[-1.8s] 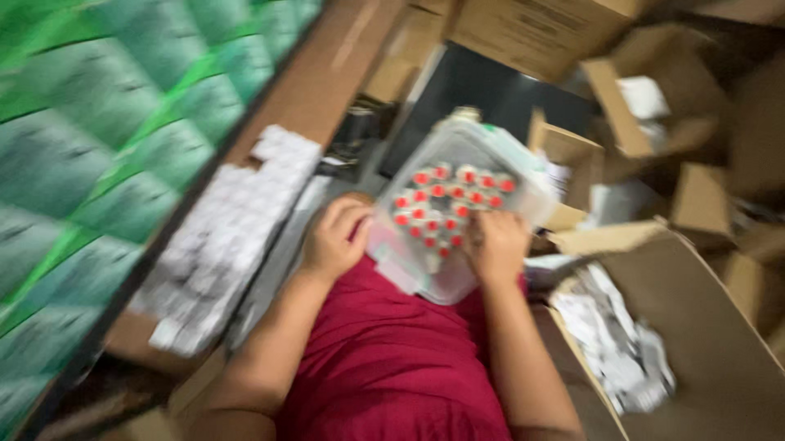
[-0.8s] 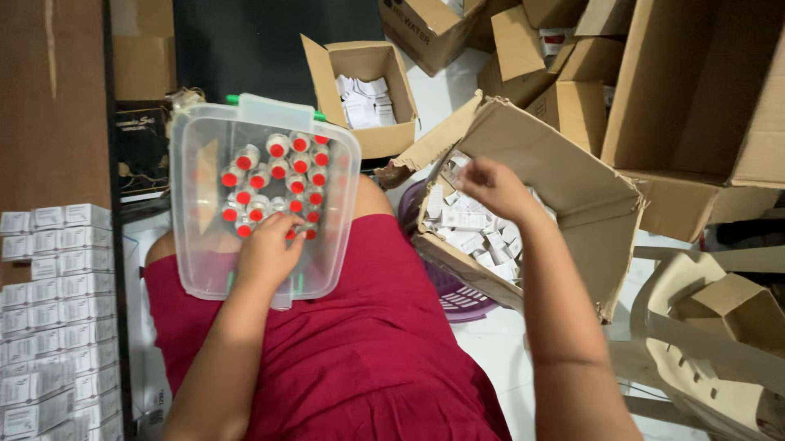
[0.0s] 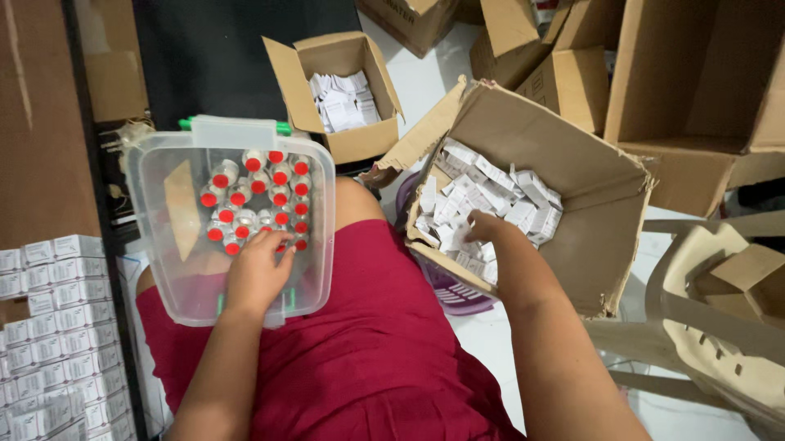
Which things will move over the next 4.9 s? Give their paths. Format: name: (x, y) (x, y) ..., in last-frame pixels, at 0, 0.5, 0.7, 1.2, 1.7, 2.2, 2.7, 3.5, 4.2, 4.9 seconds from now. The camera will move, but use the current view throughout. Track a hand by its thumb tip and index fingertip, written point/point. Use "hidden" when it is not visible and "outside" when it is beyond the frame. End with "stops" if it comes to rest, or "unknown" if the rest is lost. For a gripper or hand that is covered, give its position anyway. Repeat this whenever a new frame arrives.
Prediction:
clear plastic tub of red-capped vials: (231, 223) (245, 234) stops
small white medicine carton: hidden (490, 190) (501, 149) (285, 267) (165, 309) (219, 268) (206, 301) (194, 321) (214, 283) (193, 281)
left hand: (292, 250)/(290, 237) (340, 309)/(333, 285) (349, 366)/(337, 342) (348, 414)/(322, 391) (322, 383)/(281, 357) (258, 260)/(198, 231) (280, 276)/(231, 242) (252, 279)/(223, 265) (263, 268)/(229, 244) (247, 262)/(209, 225)
right hand: (465, 243)/(468, 225) (485, 190)/(492, 182) (502, 152)/(515, 136) (333, 226)/(336, 200) (241, 263)/(241, 237) (278, 222)/(277, 197) (239, 277)/(243, 246) (258, 271)/(249, 266) (263, 232)/(250, 222) (253, 255)/(240, 234)

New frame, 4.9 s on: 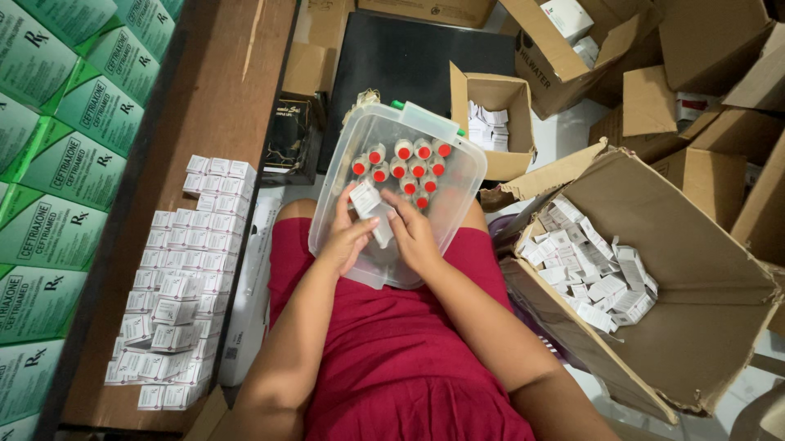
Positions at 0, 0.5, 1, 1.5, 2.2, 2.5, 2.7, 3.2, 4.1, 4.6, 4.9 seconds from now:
small white medicine carton: (369, 206) (379, 209) (375, 201) (383, 195) (386, 198) (401, 227) (396, 247) stops
folded white paper leaflet: hidden hidden hidden (481, 127) (546, 73) (434, 158) (412, 194) (407, 184) (387, 209) stops
glass vial with red cap: hidden hidden hidden hidden hidden hidden hidden (371, 176) (373, 209) (392, 200) (394, 204)
left hand: (376, 222)/(356, 184) (374, 227)/(361, 188) (361, 207)/(355, 190) (374, 219)/(364, 194) (381, 218)/(371, 198) (398, 235)/(387, 212) (393, 223)/(379, 202) (379, 183)/(380, 171) (379, 216)/(376, 200) (381, 220)/(379, 198) (396, 240)/(376, 201)
right hand: (388, 216)/(383, 197) (398, 201)/(392, 205) (421, 200)/(430, 184) (477, 140)/(481, 131) (538, 77)/(552, 80) (447, 166)/(432, 158) (419, 201)/(408, 186) (412, 201)/(411, 190) (387, 221)/(391, 192) (386, 224)/(399, 189) (388, 219)/(399, 199)

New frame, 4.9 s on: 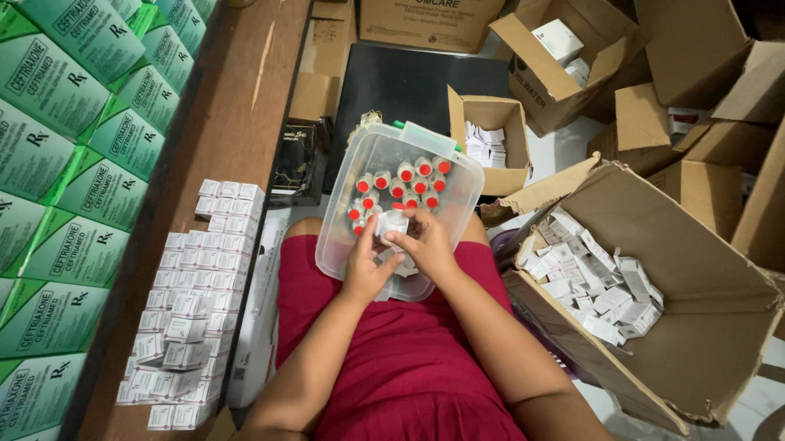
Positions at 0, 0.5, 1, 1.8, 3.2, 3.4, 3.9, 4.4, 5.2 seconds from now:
small white medicine carton: (402, 263) (402, 263) (402, 263) (390, 261) (387, 228) (385, 226) (381, 227) (381, 227) (378, 232)
glass vial with red cap: (394, 220) (389, 230) (402, 217) (422, 212) (417, 218) (414, 219) (398, 224) (400, 223) (385, 228)
left hand: (397, 255)/(376, 219) (388, 249)/(379, 229) (393, 253)/(378, 219) (382, 272)/(391, 240) (381, 245)/(382, 213) (383, 245)/(380, 212) (380, 247)/(379, 213) (382, 247)/(380, 215) (381, 245)/(368, 216)
right hand: (388, 236)/(398, 216) (387, 231)/(395, 219) (392, 226)/(400, 205) (409, 225)/(417, 200) (401, 234)/(410, 206) (397, 234)/(406, 205) (390, 241)/(390, 211) (389, 242)/(390, 212) (385, 241)/(390, 219)

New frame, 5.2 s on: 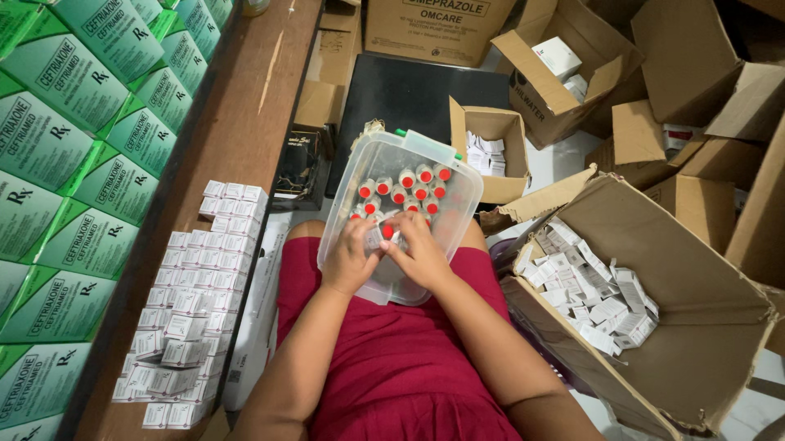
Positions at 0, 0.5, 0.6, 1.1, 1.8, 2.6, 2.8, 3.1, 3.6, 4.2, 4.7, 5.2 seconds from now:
small white medicine carton: (381, 235) (393, 228) (394, 228) (382, 239) (379, 236) (232, 255) (166, 274) (169, 281) (173, 294) (180, 313) stops
left hand: (383, 248)/(372, 219) (386, 250)/(386, 225) (387, 249)/(386, 225) (387, 251)/(372, 219) (383, 249)/(379, 223) (254, 248)/(230, 247) (195, 265)/(160, 272) (155, 290)/(141, 286) (173, 287)/(121, 298) (398, 240)/(399, 230) (407, 249)/(403, 235) (410, 252)/(405, 238)
right hand: (387, 244)/(393, 223) (393, 235)/(414, 206) (394, 236)/(416, 202) (390, 240)/(394, 217) (378, 257)/(383, 237) (383, 255)/(387, 255) (382, 258)/(385, 257) (380, 258)/(386, 256) (382, 261)/(393, 259) (398, 257)/(402, 254) (598, 258)/(609, 243) (565, 341)/(564, 326)

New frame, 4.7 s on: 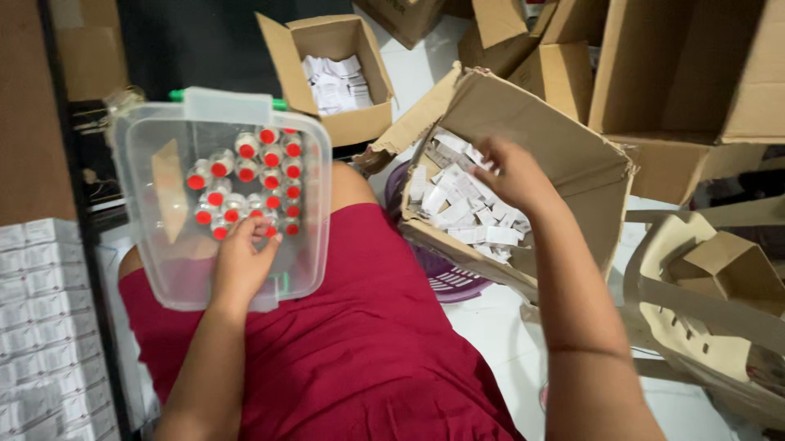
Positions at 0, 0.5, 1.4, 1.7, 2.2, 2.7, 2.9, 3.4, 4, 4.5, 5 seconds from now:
clear plastic tub of red-capped vials: (223, 202) (218, 204) (238, 210) (251, 210) stops
small white medicine carton: hidden (467, 236) (382, 140) (228, 226) (247, 225) (257, 232) (262, 231) (272, 239) (246, 237) (264, 241) (256, 233)
left hand: (276, 237)/(265, 223) (281, 240)/(271, 224) (280, 236)/(266, 217) (248, 259)/(230, 214) (272, 243)/(253, 217) (288, 249)/(230, 218) (291, 253)/(235, 236) (293, 257)/(256, 245) (239, 227)/(215, 206) (258, 271)/(240, 205) (280, 253)/(243, 207)
right hand: (477, 173)/(484, 153) (476, 249)/(473, 235) (424, 165)/(426, 157) (277, 248)/(280, 238) (263, 247)/(263, 209) (266, 260)/(261, 227) (272, 249)/(268, 233) (287, 239)/(282, 227) (281, 243)/(269, 197) (269, 261)/(252, 222) (276, 243)/(276, 228)

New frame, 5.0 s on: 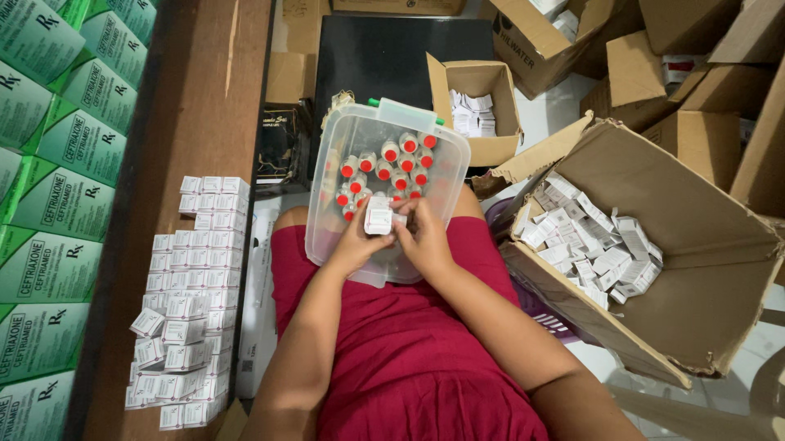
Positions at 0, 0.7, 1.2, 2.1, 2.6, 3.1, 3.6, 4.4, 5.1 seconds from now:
small white medicine carton: (379, 216) (385, 204) (378, 218) (387, 225) (386, 219) (381, 216) (374, 229) (367, 232) (364, 234)
folded white paper leaflet: hidden hidden hidden (459, 117) (482, 96) (482, 98) (427, 182) (384, 214) (387, 218)
left hand: (389, 239)/(370, 196) (381, 224)/(377, 199) (361, 209)/(378, 195) (373, 219)/(385, 209) (376, 219)/(378, 203) (376, 215)/(372, 201) (379, 222)/(374, 214) (371, 221)/(372, 213) (368, 220)/(366, 217)
right hand: (395, 225)/(400, 212) (391, 227)/(393, 193) (384, 229)/(387, 200) (463, 134)/(458, 116) (485, 83)/(491, 83) (500, 83)/(504, 86) (428, 183)/(430, 156) (390, 211)/(390, 206) (410, 206)/(410, 199)

